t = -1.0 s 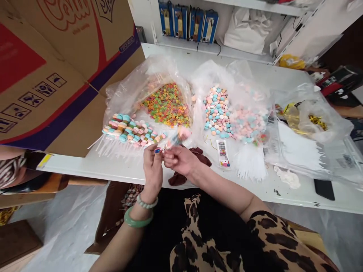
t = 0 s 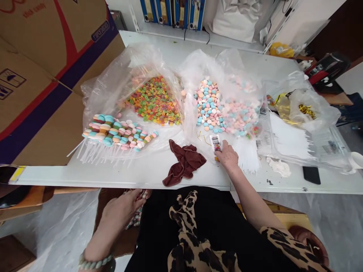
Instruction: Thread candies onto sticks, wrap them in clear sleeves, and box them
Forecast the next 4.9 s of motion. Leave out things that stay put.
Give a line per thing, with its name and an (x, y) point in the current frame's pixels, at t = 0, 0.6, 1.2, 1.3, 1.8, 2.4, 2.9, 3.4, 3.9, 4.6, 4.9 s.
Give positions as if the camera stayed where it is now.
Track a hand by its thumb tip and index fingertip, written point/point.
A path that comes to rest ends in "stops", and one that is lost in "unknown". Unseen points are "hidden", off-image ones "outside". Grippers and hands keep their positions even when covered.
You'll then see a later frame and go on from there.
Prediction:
clear printed sleeve: (216, 147) (219, 148) (201, 156) (191, 151) (165, 150) (153, 151) (153, 155) (139, 157) (101, 163) (109, 160) (121, 148)
pastel candy skewer: (150, 138) (150, 138) (150, 138) (150, 138) (150, 138) (150, 138) (150, 138) (150, 138) (150, 138) (154, 140) (159, 140)
left hand: (141, 199)/(142, 195) (196, 171)/(199, 171) (204, 153)/(201, 153) (194, 148)/(192, 150) (174, 146)/(171, 149) (146, 142)/(147, 149) (156, 151)/(157, 153) (138, 153)/(141, 157) (111, 160)/(109, 161) (116, 157)/(114, 159) (125, 151)/(123, 151)
right hand: (219, 152)/(223, 145) (226, 149)/(224, 148) (205, 154)/(205, 154) (195, 156)/(195, 151) (173, 151)/(177, 154) (162, 153)/(166, 155) (160, 154)/(164, 157) (150, 153)/(156, 160) (142, 155)/(147, 159) (160, 152)/(158, 150) (169, 146)/(170, 149)

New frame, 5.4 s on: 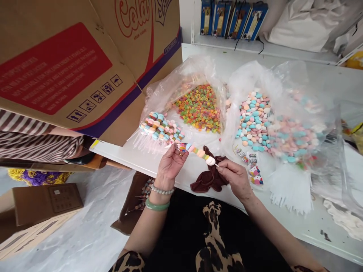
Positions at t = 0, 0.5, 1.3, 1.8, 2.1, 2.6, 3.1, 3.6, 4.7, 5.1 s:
clear printed sleeve: (175, 144) (176, 145) (169, 148) (185, 173) (196, 178) (187, 168) (180, 167) (183, 168) (179, 164) (181, 164)
pastel candy skewer: (203, 155) (202, 154) (206, 154) (212, 171) (214, 174) (205, 171) (204, 172) (202, 171) (196, 169) (195, 168)
blue marshmallow candy: (191, 148) (190, 145) (192, 155) (192, 155) (192, 160) (191, 169) (192, 167) hidden (190, 162) (192, 160)
left hand: (174, 145)/(175, 144) (178, 146)/(178, 146) (174, 147)/(171, 148) (189, 175)/(189, 173) (189, 178)/(195, 166) (197, 170)/(193, 168) (192, 166)/(191, 164) (194, 164)/(192, 164) (187, 156)/(189, 157) (188, 156)/(190, 157)
right hand: (218, 167)/(218, 172) (217, 167)/(216, 172) (217, 164)/(215, 167) (226, 176)/(227, 180) (227, 180)/(228, 182) (220, 179)/(220, 183) (219, 180)/(219, 183) (217, 179)/(217, 183) (202, 178)/(205, 183) (199, 179)/(201, 183)

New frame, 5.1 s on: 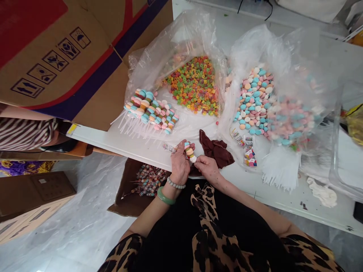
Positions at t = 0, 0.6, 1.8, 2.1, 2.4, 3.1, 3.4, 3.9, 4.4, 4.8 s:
clear printed sleeve: (175, 150) (179, 146) (182, 136) (179, 136) (173, 136) (169, 134) (170, 130) (174, 136) (177, 137) (185, 138)
pastel candy skewer: (191, 153) (194, 141) (209, 135) (203, 140) (201, 143) (198, 145) (197, 146) (199, 145) (189, 135) (198, 125)
blue marshmallow candy: (187, 144) (191, 134) (203, 128) (195, 131) (191, 136) (189, 140) (187, 141) (191, 139) (182, 129) (193, 118)
left hand: (183, 141)/(185, 141) (188, 137)/(189, 134) (182, 136)/(183, 138) (178, 137)/(181, 136) (176, 136)/(176, 136) (173, 133)/(175, 135) (175, 133)/(175, 134) (180, 134)/(180, 137) (191, 136)/(189, 137) (193, 137)/(191, 140)
right hand: (195, 164)/(197, 168) (196, 152)/(199, 153) (214, 146)/(214, 150) (211, 151)/(210, 155) (212, 154)/(207, 154) (210, 152)/(208, 156) (209, 154)/(206, 156) (208, 154)/(208, 156) (197, 146)/(199, 147) (204, 137)/(205, 140)

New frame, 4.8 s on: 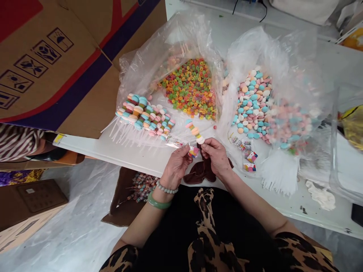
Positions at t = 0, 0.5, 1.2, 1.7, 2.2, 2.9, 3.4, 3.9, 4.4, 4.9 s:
clear printed sleeve: (183, 146) (175, 142) (170, 141) (173, 144) (179, 144) (176, 145) (171, 142) (168, 141) stops
pastel candy skewer: (196, 132) (201, 149) (197, 156) (201, 144) (193, 140) (210, 133) (199, 149) (197, 152) (198, 151) (195, 153)
blue marshmallow candy: (190, 125) (192, 141) (187, 150) (195, 138) (186, 131) (208, 120) (189, 142) (187, 146) stops
left hand: (191, 144)/(189, 147) (178, 139)/(182, 142) (175, 140)/(175, 142) (177, 140)/(178, 145) (185, 145)/(188, 147) (181, 141)/(184, 147) (175, 142)/(179, 144) (174, 143)/(177, 145) (174, 144)/(176, 148) (174, 142)/(178, 144)
right hand: (202, 145)/(204, 147) (213, 159)/(212, 163) (210, 163)/(210, 166) (208, 156)/(210, 158) (198, 154)/(201, 155) (211, 150)/(212, 150) (210, 158)/(209, 161) (215, 161)/(207, 161) (215, 161)/(208, 159) (211, 163)/(205, 163)

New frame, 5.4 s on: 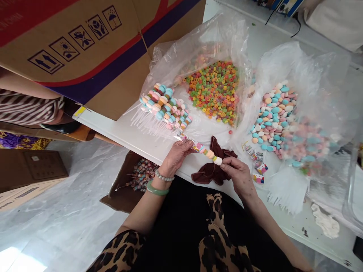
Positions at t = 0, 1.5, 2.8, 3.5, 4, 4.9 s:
clear printed sleeve: (184, 140) (190, 137) (191, 138) (193, 138) (189, 134) (190, 135)
pastel candy skewer: (210, 155) (205, 151) stops
blue marshmallow candy: (202, 149) (199, 144) hidden hidden (199, 140) hidden
left hand: (193, 142)/(194, 145) (200, 140)/(202, 139) (202, 141)/(201, 143) (204, 143)/(207, 144) (207, 142)/(204, 136) (200, 136)/(202, 138)
right hand: (221, 164)/(221, 166) (213, 161)/(215, 162) (219, 160)/(214, 161) (213, 157)/(214, 162) (217, 159)/(213, 162) (214, 158)/(214, 161)

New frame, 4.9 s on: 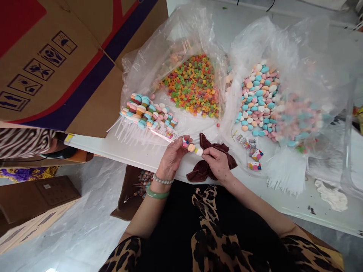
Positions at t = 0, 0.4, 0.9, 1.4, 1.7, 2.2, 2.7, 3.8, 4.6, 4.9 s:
clear printed sleeve: (173, 138) (176, 137) (179, 137) (179, 139) (177, 138) (176, 137) (177, 132) (182, 132) (177, 128) (177, 130)
left hand: (183, 137)/(187, 138) (185, 137)/(192, 139) (190, 141)/(195, 143) (184, 137)/(190, 138) (191, 142)/(195, 142) (192, 142)/(195, 142) (180, 137)/(184, 135) (194, 142)/(194, 148) (194, 139)/(192, 134) (197, 142)/(190, 135)
right hand: (203, 155)/(203, 158) (204, 154)/(204, 157) (200, 163)/(203, 162) (203, 157)/(204, 160) (203, 156)/(205, 159) (202, 157)/(206, 157) (204, 153)/(205, 157) (201, 155)/(204, 156) (203, 153)/(203, 157) (201, 155)/(202, 157)

